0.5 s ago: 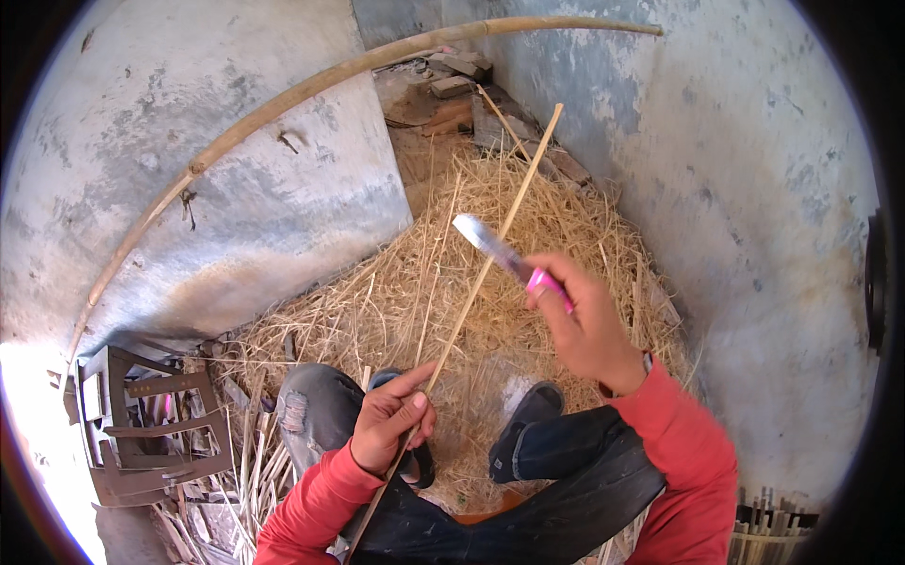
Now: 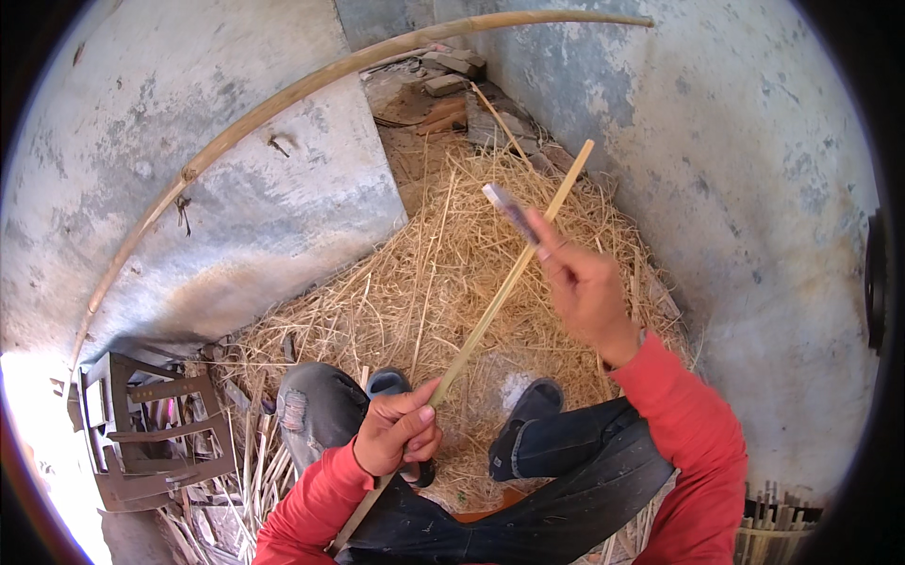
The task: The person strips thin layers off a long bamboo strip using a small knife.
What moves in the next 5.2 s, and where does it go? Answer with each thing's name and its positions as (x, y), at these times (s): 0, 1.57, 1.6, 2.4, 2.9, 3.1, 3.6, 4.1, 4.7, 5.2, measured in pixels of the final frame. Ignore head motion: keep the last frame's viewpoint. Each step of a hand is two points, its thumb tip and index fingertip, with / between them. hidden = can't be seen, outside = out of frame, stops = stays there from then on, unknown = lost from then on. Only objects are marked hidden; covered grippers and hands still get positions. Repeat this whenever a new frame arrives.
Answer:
long thin bamboo strip: (474, 340) (499, 314) (495, 314) (491, 317) (461, 306) (464, 300) (500, 305) (462, 302) (462, 303) (484, 308)
small knife with pink handle: (529, 233) (572, 203) (554, 214) (570, 191) (463, 323) (462, 319) (565, 203) (488, 288) (513, 279) (471, 327)
left hand: (426, 415)/(444, 378) (431, 418)/(455, 383) (430, 416)/(453, 382) (423, 404)/(457, 384) (407, 391)/(439, 368) (407, 396)/(440, 372) (432, 424)/(460, 388) (411, 403)/(437, 373) (428, 406)/(437, 362) (443, 405)/(441, 364)
right hand: (548, 253)/(538, 215) (579, 227)/(575, 194) (568, 238)/(562, 205) (570, 211)/(566, 177) (485, 335)/(468, 299) (493, 331)/(471, 305) (577, 216)/(573, 178) (503, 311)/(487, 276) (495, 312)/(487, 294) (476, 343)/(490, 344)

